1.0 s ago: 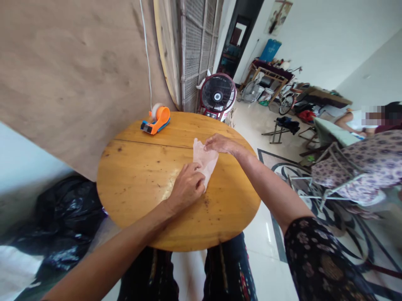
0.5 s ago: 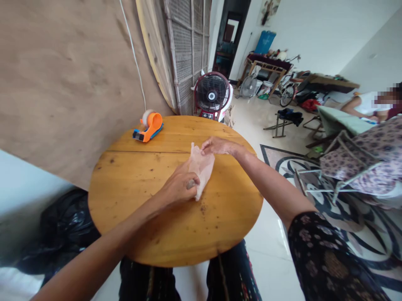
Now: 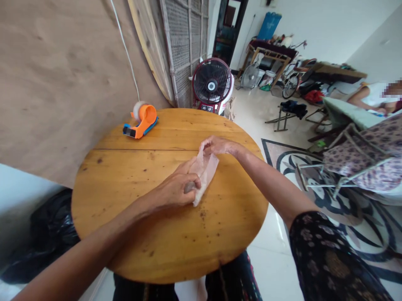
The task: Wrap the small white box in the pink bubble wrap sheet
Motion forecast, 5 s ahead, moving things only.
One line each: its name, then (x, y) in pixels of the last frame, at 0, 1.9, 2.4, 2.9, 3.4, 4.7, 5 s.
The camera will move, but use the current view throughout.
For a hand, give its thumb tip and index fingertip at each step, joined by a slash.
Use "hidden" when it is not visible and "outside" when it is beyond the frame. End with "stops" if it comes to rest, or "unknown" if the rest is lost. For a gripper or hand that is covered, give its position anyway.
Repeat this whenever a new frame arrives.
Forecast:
pink bubble wrap sheet: (205, 173) (206, 178) (204, 181) (203, 181) (203, 180) (202, 182) (203, 183)
left hand: (191, 191)/(200, 190) (191, 189)/(197, 190) (192, 191)/(197, 190) (192, 192)/(198, 193) (197, 195)/(203, 195) (205, 195)/(207, 195) (205, 196)/(208, 196)
right hand: (208, 154)/(202, 155) (223, 165)/(210, 161) (211, 164)/(205, 166) (208, 167)/(206, 157) (206, 175)/(202, 176) (202, 177)/(199, 172) (201, 177)/(198, 172)

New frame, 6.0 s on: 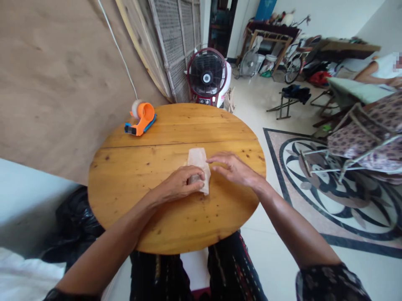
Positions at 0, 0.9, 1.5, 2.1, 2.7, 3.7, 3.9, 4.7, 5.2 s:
small white box: (196, 179) (195, 180) (195, 178) (195, 179) (194, 177) (195, 175) (195, 175) (195, 167) (195, 165)
left hand: (200, 183)/(203, 182) (200, 185)/(203, 181) (197, 185)/(197, 177) (188, 171)/(197, 167) (188, 173)/(198, 169) (190, 173)/(197, 174) (191, 172)/(194, 175) (192, 172)/(197, 163) (190, 168)/(193, 150)
right hand: (213, 167)/(204, 163) (200, 195)/(194, 177) (197, 190)/(193, 176) (197, 186)/(191, 172) (197, 176)/(195, 175) (191, 189)/(191, 171) (193, 186)/(195, 174) (193, 177)/(194, 171) (193, 175)/(195, 172)

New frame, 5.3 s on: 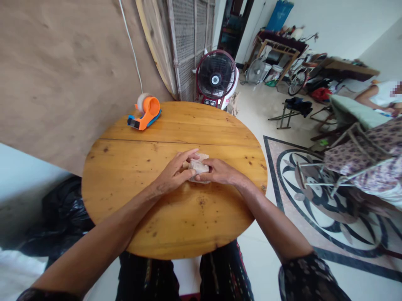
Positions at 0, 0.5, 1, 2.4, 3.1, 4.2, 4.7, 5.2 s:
pink bubble wrap sheet: (199, 166) (199, 165) (200, 166) (196, 175) (197, 177) (197, 178) (197, 179) (192, 178)
small white box: (199, 167) (199, 165) (200, 166) (197, 175) (198, 176) (197, 177) (197, 178) (192, 176)
left hand: (195, 170)/(198, 150) (197, 167)/(195, 151) (198, 165)/(203, 164) (194, 171)/(191, 178) (195, 171)/(191, 178) (193, 175)/(198, 167) (194, 173)/(196, 173) (190, 175)/(195, 175)
right hand: (197, 177)/(198, 174) (196, 176)/(199, 174) (196, 174)/(200, 167) (205, 184)/(204, 185) (199, 165)/(197, 156) (198, 164)/(196, 167) (200, 172)/(195, 174) (199, 182)/(194, 177)

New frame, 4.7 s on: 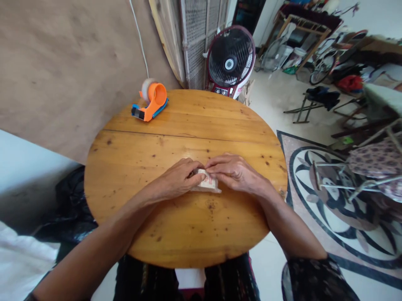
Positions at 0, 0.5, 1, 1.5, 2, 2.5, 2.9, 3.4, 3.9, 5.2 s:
left hand: (204, 175)/(206, 173) (200, 177)/(204, 176) (199, 179)/(206, 176) (199, 177)/(205, 175) (198, 181)/(203, 163) (202, 191)/(206, 176) (201, 190)/(210, 162) (203, 188)/(215, 175) (203, 189)/(213, 161) (201, 177)/(205, 152)
right hand: (211, 175)/(205, 176) (210, 187)/(204, 179) (218, 189)/(218, 155) (207, 190)/(210, 160) (207, 198)/(213, 156) (206, 193)/(210, 159) (207, 190)/(211, 158) (207, 188)/(212, 158) (205, 194)/(211, 158) (206, 192)/(211, 157)

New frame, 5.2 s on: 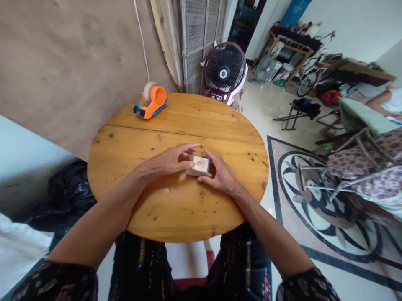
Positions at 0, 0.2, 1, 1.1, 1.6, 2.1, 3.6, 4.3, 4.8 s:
left hand: (194, 164)/(199, 146) (194, 153)/(197, 148) (199, 159)/(201, 155) (201, 159)/(201, 155) (198, 158)/(201, 155) (198, 161)/(202, 156) (192, 150)/(195, 150) (192, 158)/(196, 149) (195, 176)/(205, 150)

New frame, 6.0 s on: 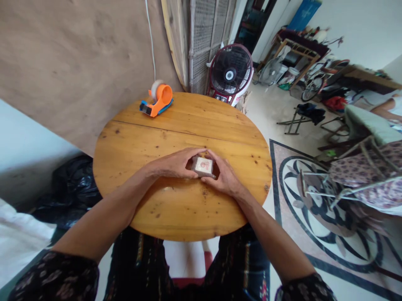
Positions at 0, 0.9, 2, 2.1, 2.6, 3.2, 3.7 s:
left hand: (197, 176)/(209, 151) (198, 175)/(209, 151) (198, 176)/(206, 163) (196, 177)/(208, 158) (191, 157)/(197, 155) (194, 159)/(198, 160) (194, 161)/(197, 162)
right hand: (202, 180)/(208, 149) (202, 179)/(207, 149) (202, 180)/(208, 150) (206, 178)/(209, 150) (215, 166)/(217, 148) (202, 180)/(208, 150) (202, 179)/(208, 150)

